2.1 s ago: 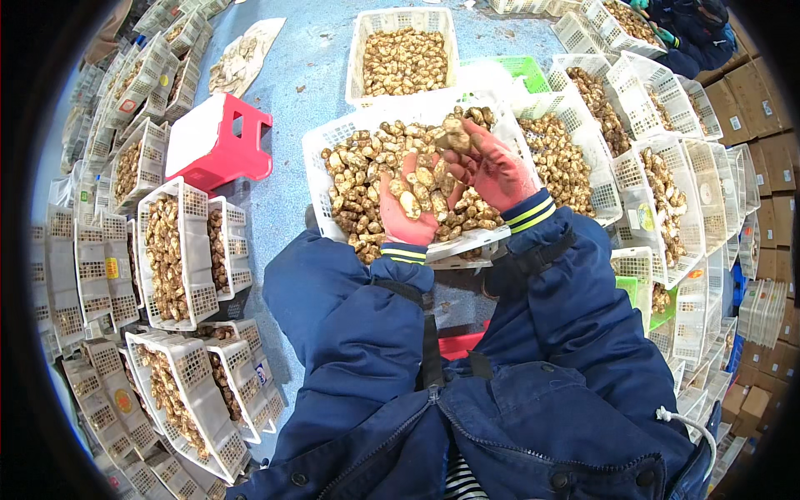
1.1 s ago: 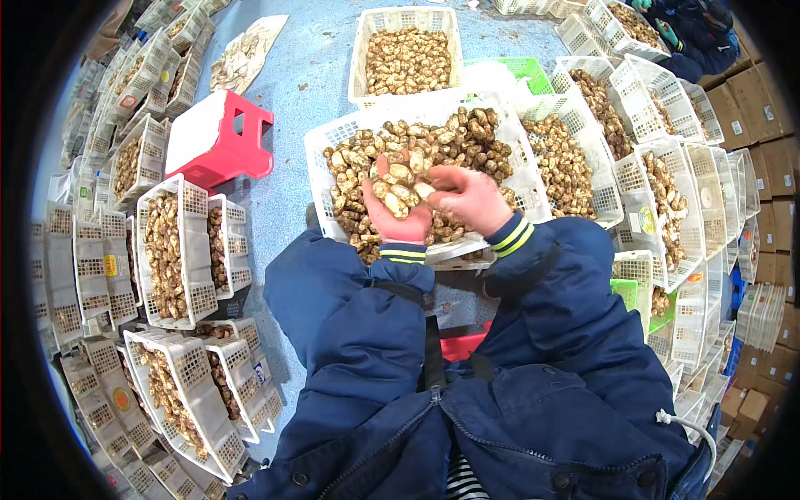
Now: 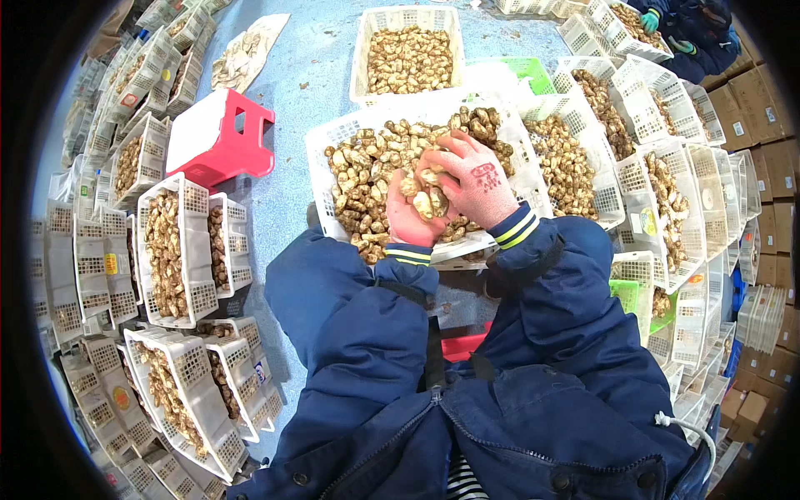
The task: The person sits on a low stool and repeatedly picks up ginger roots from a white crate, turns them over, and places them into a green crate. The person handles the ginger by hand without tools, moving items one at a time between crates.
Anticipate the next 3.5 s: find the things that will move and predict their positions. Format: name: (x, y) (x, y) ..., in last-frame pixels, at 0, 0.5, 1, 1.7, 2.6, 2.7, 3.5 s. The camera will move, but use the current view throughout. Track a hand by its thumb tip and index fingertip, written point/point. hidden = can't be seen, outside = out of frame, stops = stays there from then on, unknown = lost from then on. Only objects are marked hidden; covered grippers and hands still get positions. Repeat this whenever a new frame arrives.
handful of ginger roots: (424, 191) (431, 200) (423, 189) (415, 178) (407, 174) (407, 174) (404, 183)
long ginger root: hidden hidden (458, 152) (590, 133) hidden hidden hidden
left hand: (396, 173)/(427, 157) (410, 173)/(446, 165) (390, 174)/(418, 155) (379, 176)/(401, 153) (373, 178)/(399, 152) (374, 178)/(400, 153) (369, 187)/(388, 170)
right hand: (438, 179)/(429, 160) (443, 196)/(438, 178) (468, 157)/(455, 130) (583, 137)/(558, 138) (428, 193)/(437, 179) (427, 193)/(438, 179) (490, 147)/(467, 143)

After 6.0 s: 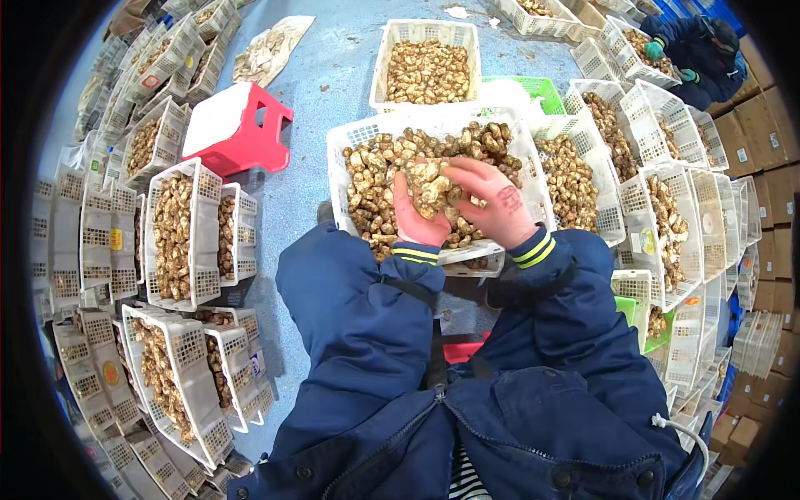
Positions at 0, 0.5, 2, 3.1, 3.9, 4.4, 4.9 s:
handful of ginger roots: (429, 187) (434, 188) (444, 195) (447, 200) (453, 206) (429, 189) (414, 185)
left hand: (397, 179)/(423, 162) (401, 176)/(431, 161) (415, 176)/(444, 164) (419, 178)/(450, 167) (418, 180)/(454, 173) (396, 181)/(413, 162) (387, 182)/(402, 158)
right hand: (462, 198)/(449, 172) (488, 165)/(474, 138) (552, 140)/(538, 123) (583, 139)/(566, 134) (486, 148)/(473, 140) (537, 141)/(517, 134) (441, 206)/(439, 183)

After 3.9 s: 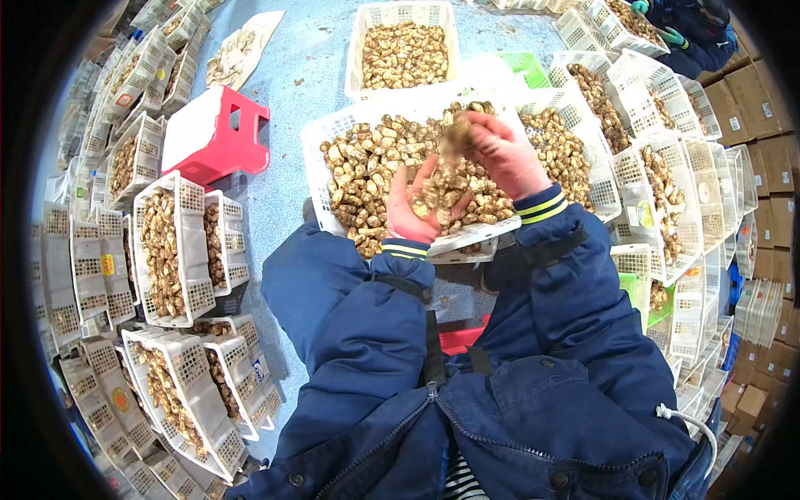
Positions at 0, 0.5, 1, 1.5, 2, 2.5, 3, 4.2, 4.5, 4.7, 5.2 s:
handful of ginger roots: (439, 194) (411, 179) (395, 176) (398, 175) (406, 178) (402, 168) hidden hidden hidden hidden hidden
handful of ginger roots: hidden hidden hidden hidden hidden hidden (421, 206) (414, 163) (408, 163) (402, 171) (390, 165)
left hand: (399, 170)/(436, 159) (376, 173)/(392, 151) (366, 175)/(380, 148) (367, 175)/(382, 151) (382, 172)/(401, 151) (369, 151)/(390, 136) (398, 194)/(408, 209) (386, 152)/(414, 139) (374, 157)/(397, 139) (367, 166)/(389, 141) (358, 167)/(376, 141)
right hand: (468, 131)/(453, 123) (523, 120)/(500, 113) (425, 196)/(421, 172) (445, 166)/(428, 147) (430, 179)/(427, 153) (479, 144)/(469, 135) (449, 164)/(451, 157) (437, 155)/(425, 141) (456, 162)/(447, 146) (432, 189)/(429, 166) (461, 154)/(436, 147)

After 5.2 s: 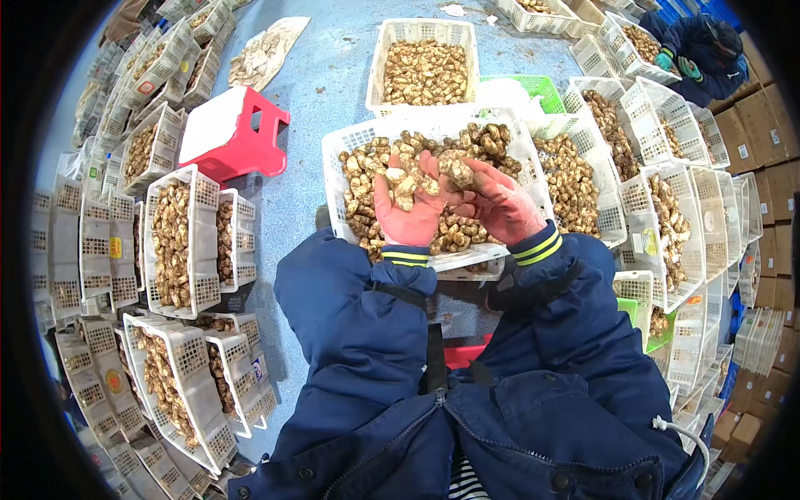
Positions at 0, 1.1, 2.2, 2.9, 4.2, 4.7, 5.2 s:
handful of ginger roots: (408, 180) (441, 195) (430, 187) (420, 188) (440, 192) (449, 197) (453, 203)
round ginger root: hidden hidden hidden hidden (488, 164) (602, 171) hidden
left hand: (376, 180)/(395, 156) (421, 174)/(447, 165) (408, 176)/(426, 161) (401, 174)/(417, 161) (425, 182)/(435, 166) (437, 186)/(452, 173) (441, 184)/(458, 181)
right hand: (477, 174)/(453, 166) (463, 177)/(448, 170) (492, 162)/(474, 145) (474, 180)/(464, 152) (498, 180)/(491, 147) (582, 154)/(567, 146) (508, 149)/(498, 133)

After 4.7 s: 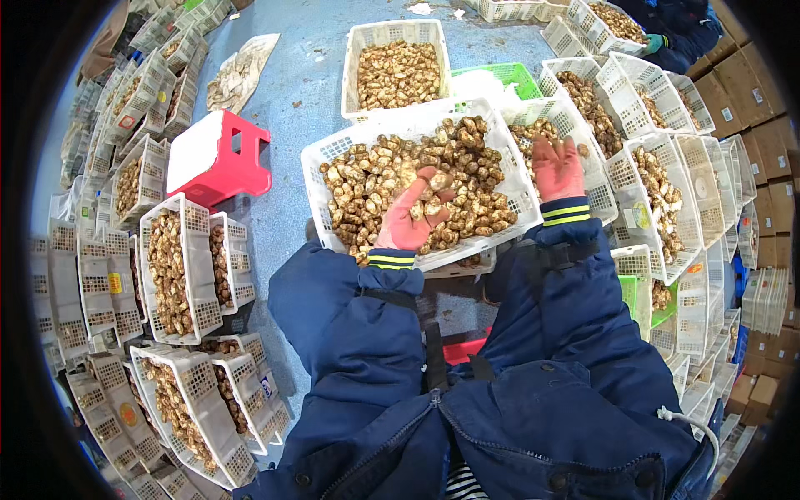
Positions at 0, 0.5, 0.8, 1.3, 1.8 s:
handful of ginger roots: (430, 195) (435, 201) (408, 194) (414, 194) (419, 199)
left hand: (416, 186)/(430, 171) (420, 184)/(437, 178) (389, 179)/(401, 171) (390, 176)/(418, 168) (395, 176)/(424, 165)
right hand: (559, 135)/(544, 130) (481, 141)/(470, 125) (473, 163)/(464, 131) (516, 137)/(505, 131) (475, 150)/(468, 132)

